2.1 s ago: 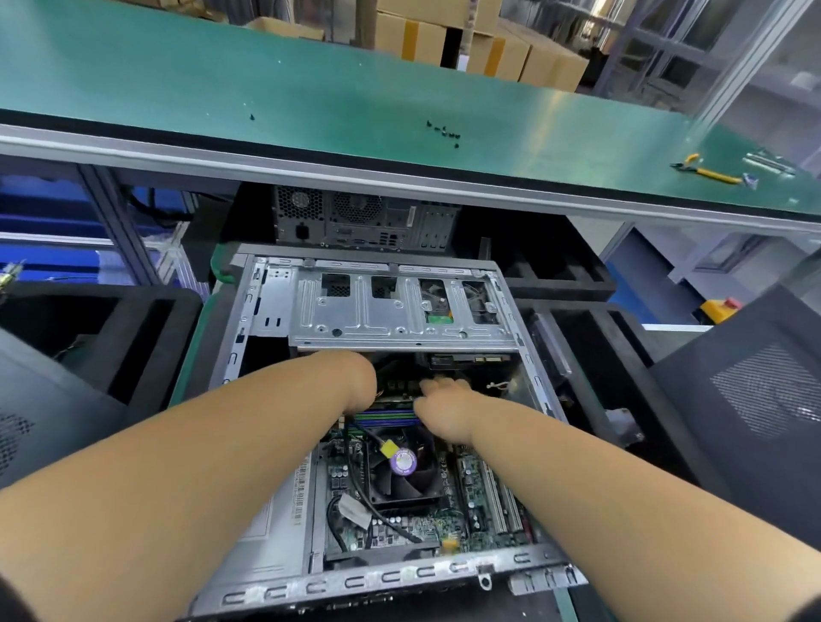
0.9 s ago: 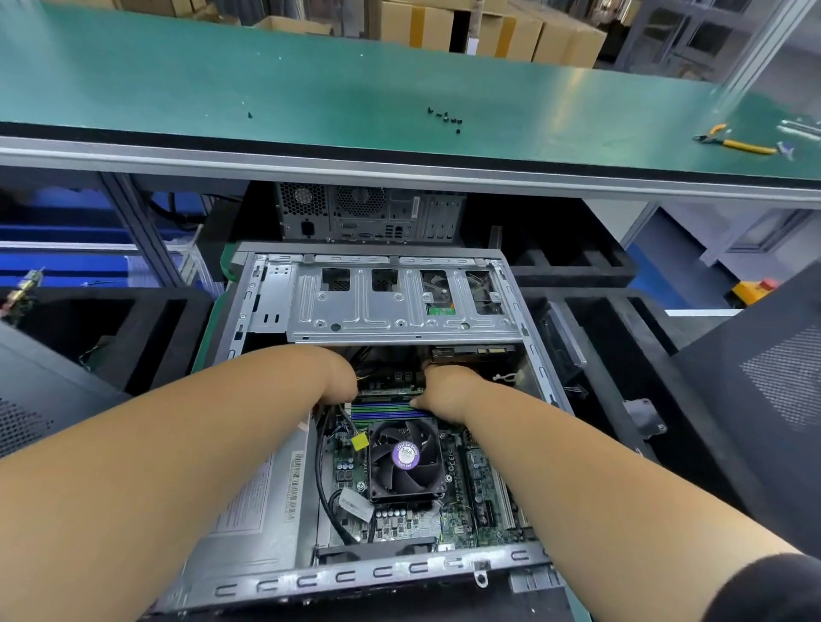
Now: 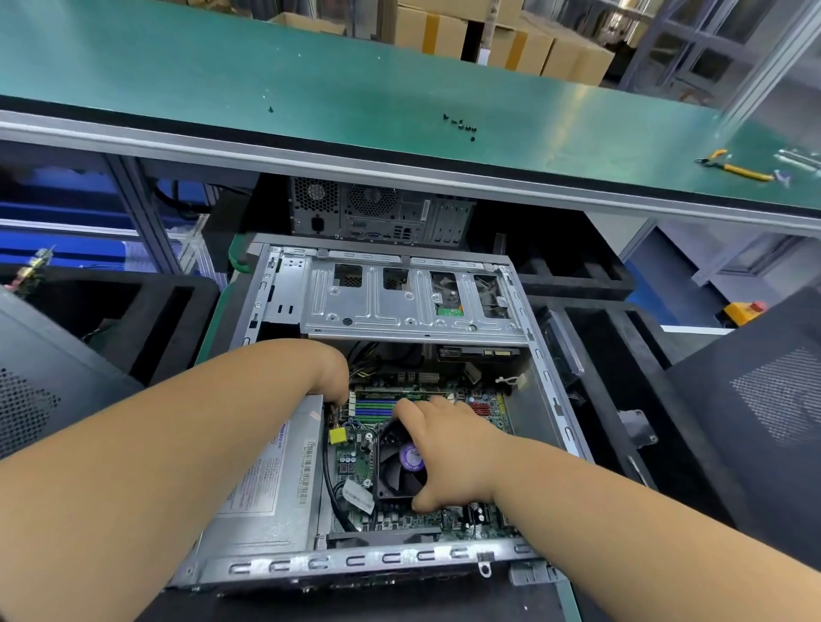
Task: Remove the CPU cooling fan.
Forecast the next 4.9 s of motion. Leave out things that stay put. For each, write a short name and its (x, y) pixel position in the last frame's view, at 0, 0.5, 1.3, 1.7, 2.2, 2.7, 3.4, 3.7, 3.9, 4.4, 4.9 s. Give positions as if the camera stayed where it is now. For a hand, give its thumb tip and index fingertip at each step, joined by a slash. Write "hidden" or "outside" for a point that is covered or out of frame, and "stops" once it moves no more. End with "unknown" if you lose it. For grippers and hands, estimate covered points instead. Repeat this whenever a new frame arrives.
black CPU cooling fan with heatsink: (410, 459) (416, 447) (410, 452) (408, 452) (426, 439) (428, 428) (419, 435) (419, 437) (420, 438) (418, 439) (424, 446)
black cables with yellow tag: (333, 415) (340, 415) (336, 417) (334, 418) (356, 414) (347, 430) stops
left hand: (337, 394)/(322, 389) (344, 393)/(330, 398) (343, 398)/(333, 381) (342, 394)/(325, 391) (373, 390)/(370, 370) (340, 405)/(333, 403) (350, 436)/(347, 419) (348, 417)/(346, 414) (349, 422)/(346, 414) (338, 418)/(339, 419) (356, 432)/(358, 422)
right hand: (416, 502)/(399, 414) (419, 487)/(400, 405) (412, 401)/(415, 383) (400, 484)/(390, 401) (437, 480)/(411, 394) (434, 469)/(417, 381) (428, 474)/(415, 390) (428, 479)/(413, 396) (428, 480)/(412, 397) (429, 482)/(412, 400) (437, 489)/(422, 413)

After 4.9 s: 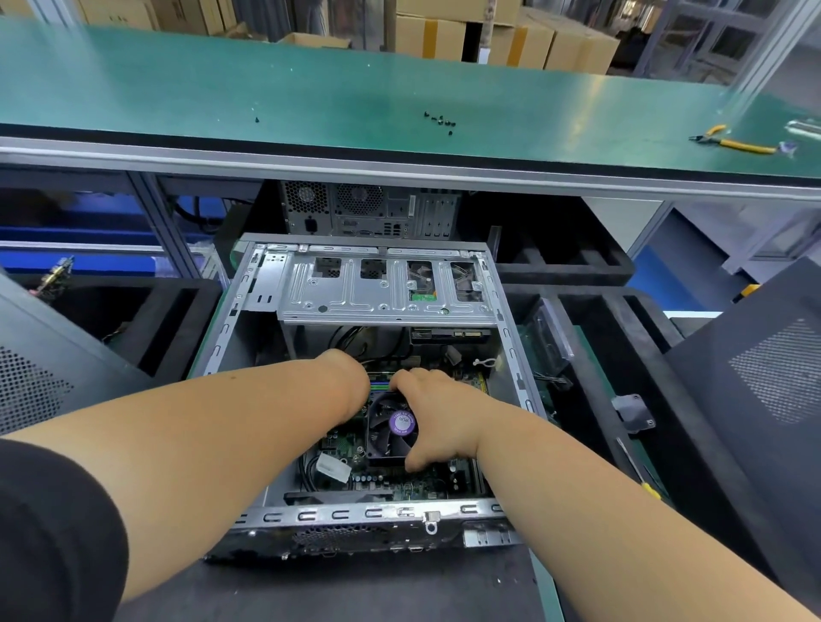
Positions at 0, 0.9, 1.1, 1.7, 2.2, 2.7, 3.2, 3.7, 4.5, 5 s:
black CPU cooling fan with heatsink: (400, 426) (399, 433) (400, 432) (418, 367) (652, 352) (680, 371) (623, 419) (570, 424) (561, 407) (566, 412)
left hand: (335, 413)/(338, 404) (326, 414)/(325, 406) (328, 397)/(324, 401) (364, 342)/(375, 337) (526, 338)/(525, 339) (681, 328)/(678, 359) (630, 382)/(629, 405) (618, 318)/(603, 330) (577, 318)/(578, 322) (497, 331)/(505, 329)
right hand: (406, 464)/(395, 393) (410, 474)/(394, 401) (409, 473)/(393, 400) (415, 415)/(407, 326) (643, 388)/(651, 304) (704, 407)/(678, 332) (639, 441)/(603, 366) (587, 457)/(560, 385) (569, 434)/(564, 381) (558, 375)/(558, 344)

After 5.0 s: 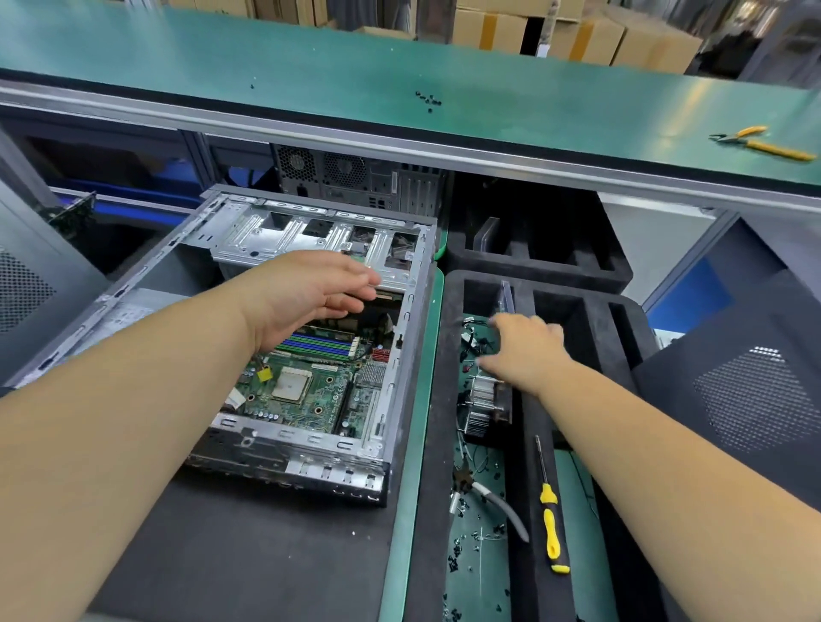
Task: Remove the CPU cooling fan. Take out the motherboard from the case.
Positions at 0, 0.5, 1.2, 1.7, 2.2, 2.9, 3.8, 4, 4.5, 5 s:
black cables with yellow tag: (262, 367) (245, 335) (278, 337) (253, 330) (273, 325) (247, 352) (234, 346) stops
left hand: (365, 282)/(379, 284) (238, 299)/(253, 311) (219, 332)/(234, 340) (231, 299)/(243, 290) (224, 309)/(237, 303) (239, 325)/(264, 326) (256, 308)/(243, 310) (259, 307)/(248, 317) (255, 322)/(250, 330) (247, 325)/(233, 326)
right hand: (477, 357)/(490, 328) (309, 294)/(304, 301) (294, 347)/(281, 322) (298, 348)/(313, 313) (293, 341)/(303, 313) (312, 347)/(313, 310) (308, 350)/(340, 325) (331, 353)/(362, 340) (342, 353)/(362, 345) (336, 338)/(347, 319)

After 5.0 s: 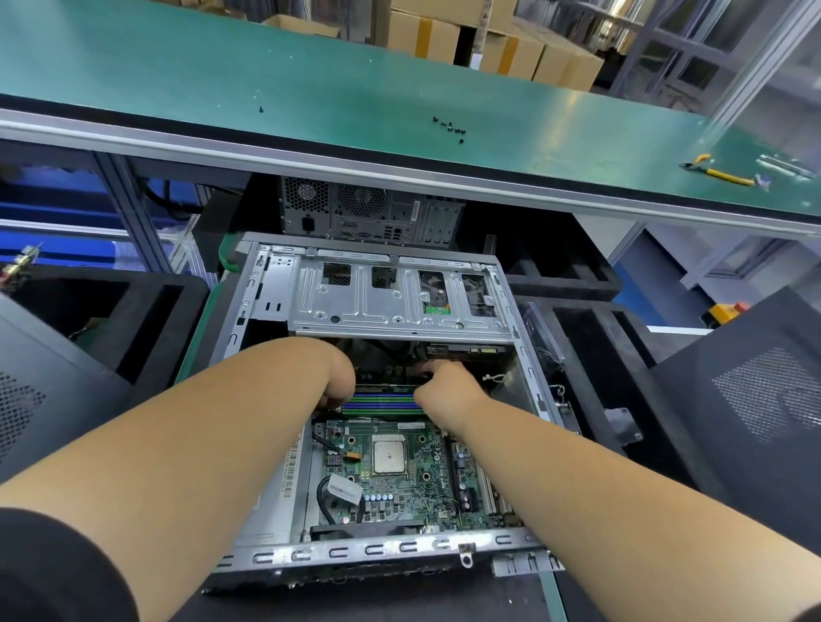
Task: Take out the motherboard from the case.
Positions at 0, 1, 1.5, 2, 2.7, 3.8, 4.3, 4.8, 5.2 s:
green motherboard: (413, 455) (413, 456) (413, 456) (411, 453) (409, 452) (407, 446) (405, 450) (416, 434) (417, 442)
black cables with yellow tag: (319, 428) (335, 419) (322, 421) (361, 386) stops
left hand: (324, 397)/(319, 404) (350, 408)/(385, 348) (344, 394)/(339, 394) (330, 396)/(324, 400) (321, 379)/(324, 360) (329, 405)/(308, 402) (361, 433)/(364, 427) (382, 466)/(377, 459) (382, 485)/(376, 481)
right hand: (427, 396)/(419, 369) (408, 401)/(407, 363) (403, 393)/(403, 364) (395, 399)/(402, 356) (413, 391)/(412, 356) (409, 390)/(408, 373) (406, 385)/(404, 373) (416, 482)/(412, 489) (444, 525)/(432, 501)

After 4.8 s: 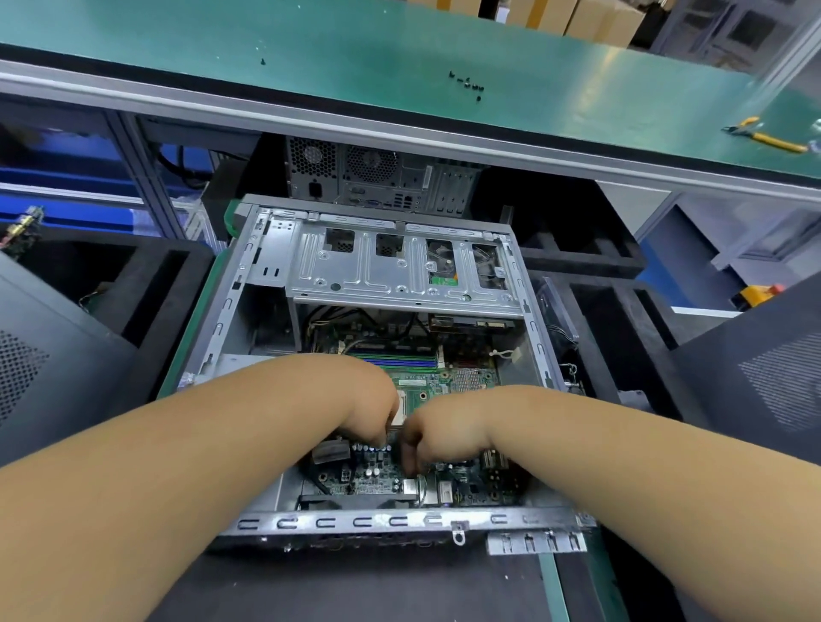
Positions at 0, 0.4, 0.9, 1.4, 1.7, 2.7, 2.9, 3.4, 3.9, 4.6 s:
green motherboard: (417, 408) (418, 415) (413, 405) (410, 403) (409, 400) (397, 390) (399, 387) (395, 383) (389, 379) (393, 359)
left hand: (380, 438)/(376, 430) (379, 456)/(374, 452) (362, 464)/(358, 453) (359, 471)/(355, 458) (363, 472)/(353, 464) (355, 478)/(363, 423) (351, 461)/(357, 418) (364, 415)/(372, 390) (355, 411)/(365, 375) (310, 357)/(341, 350)
right hand: (415, 455)/(411, 462) (441, 499)/(431, 475) (418, 486)/(413, 458) (420, 486)/(419, 455) (421, 483)/(420, 453) (408, 430)/(404, 407) (406, 417)/(403, 392) (406, 430)/(408, 371) (413, 397)/(413, 344) (446, 389)/(452, 351)

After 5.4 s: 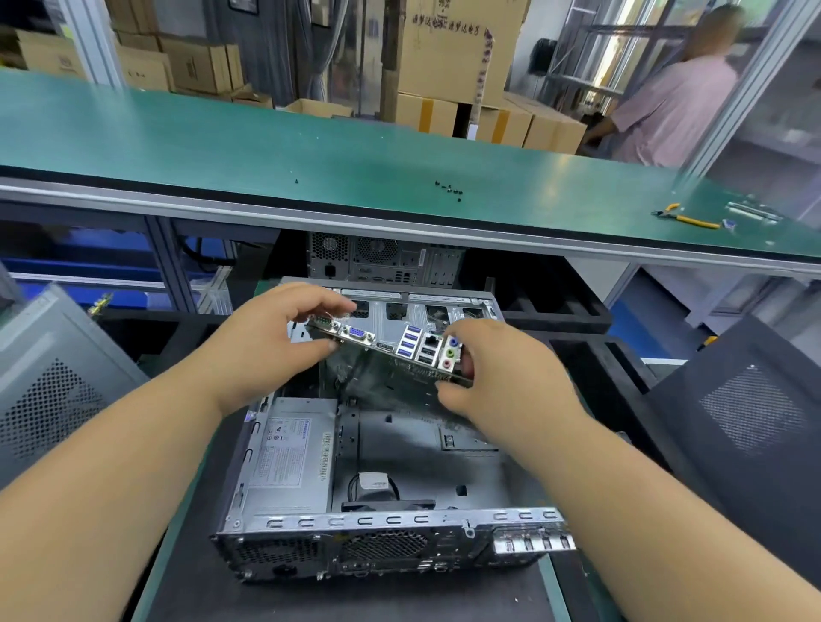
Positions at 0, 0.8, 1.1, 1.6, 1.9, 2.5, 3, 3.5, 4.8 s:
green motherboard: (391, 365) (495, 409) (522, 430) (508, 541) (362, 564) (334, 535) (356, 510) (319, 500) (320, 506)
black cables with yellow tag: (400, 374) (400, 374) (400, 374) hidden hidden hidden (367, 396) (444, 394) (422, 430)
left hand: (334, 343)/(356, 307) (371, 319)/(368, 280) (410, 387)/(378, 366) (384, 444)/(402, 449) (284, 489)/(304, 495) (227, 457)/(256, 463) (255, 427)/(261, 434) (204, 420)/(219, 411) (217, 400)/(236, 416)
right hand: (439, 381)/(444, 347) (527, 375)/(561, 356) (550, 377)/(578, 347) (386, 566)/(379, 461) outside/(294, 529) (398, 442)/(391, 456) (390, 410)/(401, 417) (502, 413)/(512, 415) (411, 380)/(409, 386)

